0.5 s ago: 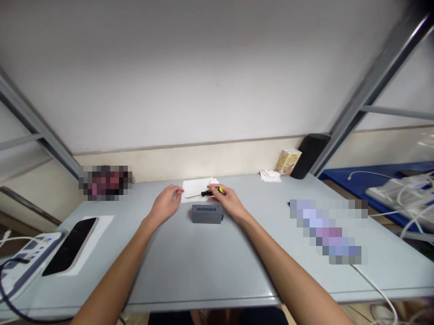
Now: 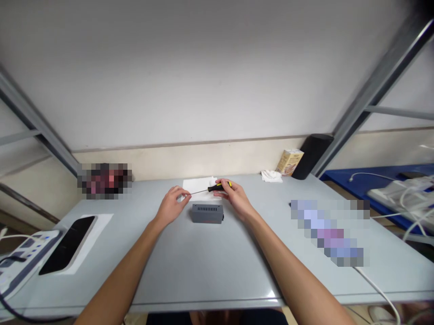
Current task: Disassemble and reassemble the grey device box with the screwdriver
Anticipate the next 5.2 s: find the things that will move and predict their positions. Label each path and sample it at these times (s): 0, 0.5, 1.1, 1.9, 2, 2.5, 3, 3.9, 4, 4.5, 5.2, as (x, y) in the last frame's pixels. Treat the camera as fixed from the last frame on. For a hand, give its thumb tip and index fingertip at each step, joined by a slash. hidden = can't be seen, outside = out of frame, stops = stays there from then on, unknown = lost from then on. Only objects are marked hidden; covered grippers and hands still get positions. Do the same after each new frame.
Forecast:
black and yellow screwdriver: (214, 188) (215, 188) (216, 189) (222, 189) (221, 189) (216, 185) (207, 191) (209, 190) (210, 190) (211, 188) (242, 183)
left hand: (189, 196)/(190, 197) (189, 196)/(190, 199) (189, 197)/(193, 196) (198, 204)/(199, 206) (197, 204)/(199, 206) (192, 200)/(194, 204) (182, 198)/(185, 196) (186, 198)/(186, 199) (186, 197)/(187, 199) (186, 197)/(189, 197) (214, 216)/(219, 207)
right hand: (222, 178)/(216, 184) (222, 179)/(216, 184) (223, 179)/(217, 184) (228, 176)/(224, 183) (228, 176)/(224, 182) (223, 178)/(220, 180) (212, 187)/(210, 186) (216, 183)/(213, 184) (216, 183)/(213, 184) (218, 182)/(215, 182) (255, 165)/(247, 165)

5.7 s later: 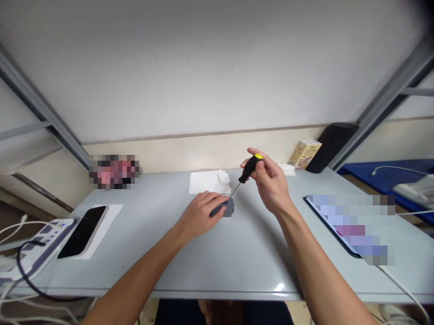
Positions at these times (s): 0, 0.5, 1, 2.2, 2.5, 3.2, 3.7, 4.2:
black and yellow screwdriver: (245, 174) (250, 175) (247, 178) (238, 199) (237, 199) (227, 190) (227, 181) (233, 182)
grey device box base with circuit board: (220, 209) (221, 208) (219, 208) (213, 206) stops
grey vented device cover: (220, 208) (221, 207) (219, 207) (214, 204) stops
left hand: (223, 208)/(230, 200) (223, 207)/(227, 202) (222, 211)/(229, 198) (207, 194)/(211, 198) (209, 195)/(213, 199) (203, 189)/(208, 196) (198, 188)/(201, 191) (196, 189)/(199, 188)
right hand: (257, 162)/(247, 154) (255, 157)/(254, 166) (256, 162)/(252, 173) (233, 192)/(231, 197) (234, 188)/(232, 197) (238, 176)/(231, 184) (242, 169)/(234, 177) (248, 168)/(240, 178)

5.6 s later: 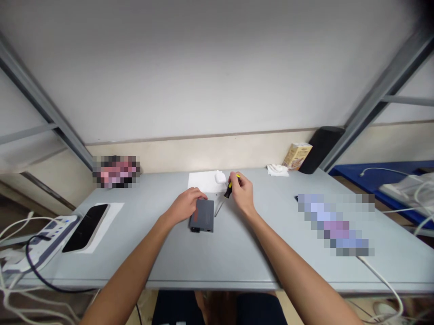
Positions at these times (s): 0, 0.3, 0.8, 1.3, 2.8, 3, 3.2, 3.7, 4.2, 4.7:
black and yellow screwdriver: (228, 191) (223, 195) (221, 197) (237, 182) (213, 182) (212, 182) (214, 181) (229, 179) stops
grey device box base with circuit board: (202, 217) (202, 217) (202, 215) (197, 213) (196, 208) (196, 208) (196, 208) (195, 207) (215, 205) (216, 209)
grey vented device cover: (203, 215) (202, 215) (203, 213) (198, 211) (196, 207) (196, 207) (196, 207) (195, 206) (216, 204) (220, 207)
small black screw: hidden hidden hidden (217, 195) (192, 185) hidden hidden hidden hidden hidden
left hand: (196, 198)/(208, 202) (208, 201)/(215, 198) (205, 205)/(214, 208) (201, 191)/(200, 200) (190, 187)/(192, 184) (193, 187)/(196, 187) (193, 188)/(196, 188) (187, 200)/(196, 190) (210, 199)/(209, 199) (212, 202)/(210, 203)
right hand: (231, 173)/(230, 185) (223, 175)/(223, 188) (221, 177)/(221, 189) (248, 167)/(242, 177) (221, 176)/(217, 178) (219, 177)/(216, 179) (222, 175)/(218, 177) (243, 166)/(236, 175) (243, 169)/(236, 177) (240, 171)/(233, 178)

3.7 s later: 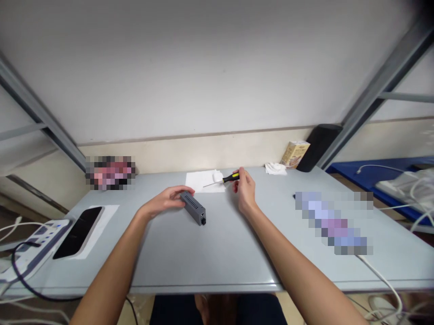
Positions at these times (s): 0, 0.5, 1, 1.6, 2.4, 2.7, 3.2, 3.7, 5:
black and yellow screwdriver: (228, 179) (229, 180) (226, 181) (219, 184) (227, 188) (221, 190) (224, 187) (227, 183) (229, 188)
grey device box base with circuit board: (193, 209) (213, 206) (215, 210) (213, 210) stops
grey vented device cover: (193, 208) (215, 204) (218, 208) (222, 207) (237, 203) stops
left hand: (185, 201)/(194, 191) (208, 200)/(207, 199) (211, 203)/(209, 204) (205, 203)/(212, 196) (196, 202)/(203, 206) (197, 201)/(204, 206) (203, 201)/(205, 204) (205, 200)/(206, 203) (214, 208)/(219, 198)
right hand: (242, 165)/(235, 175) (241, 168)/(234, 176) (239, 170)/(232, 177) (230, 168)/(224, 178) (232, 171)/(231, 182) (226, 173)/(224, 185) (233, 169)/(228, 179) (238, 166)/(232, 176) (232, 171)/(233, 182)

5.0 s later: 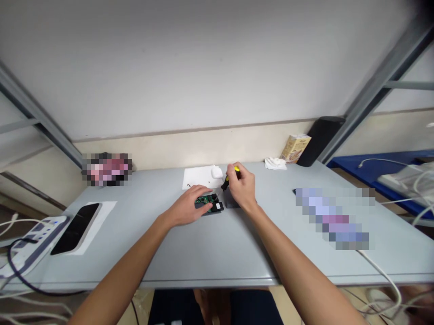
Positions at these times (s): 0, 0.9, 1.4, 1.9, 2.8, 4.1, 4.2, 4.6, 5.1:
black and yellow screwdriver: (227, 183) (216, 177) (220, 179) (220, 180) (223, 183) (223, 181) stops
left hand: (211, 204)/(216, 194) (213, 213)/(213, 205) (213, 213)/(211, 208) (213, 213)/(210, 207) (213, 213)/(209, 206) (213, 213)/(209, 207) (213, 213)/(208, 208) (211, 212)/(207, 206) (209, 211)/(208, 205)
right hand: (229, 165)/(230, 177) (217, 167)/(211, 164) (222, 169)/(219, 166) (224, 168)/(223, 172) (225, 167)/(225, 172) (224, 164)/(222, 171) (222, 166)/(223, 171) (226, 164)/(224, 167) (222, 170)/(222, 171)

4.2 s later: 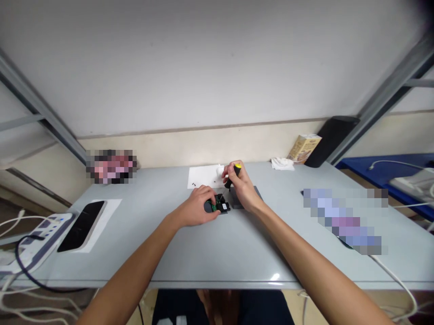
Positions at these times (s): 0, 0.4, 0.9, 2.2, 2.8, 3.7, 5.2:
left hand: (218, 213)/(214, 208) (216, 212)/(213, 206) (215, 212)/(214, 205) (215, 212)/(213, 208) (217, 212)/(214, 207) (216, 211)/(216, 206) (216, 210)/(216, 198)

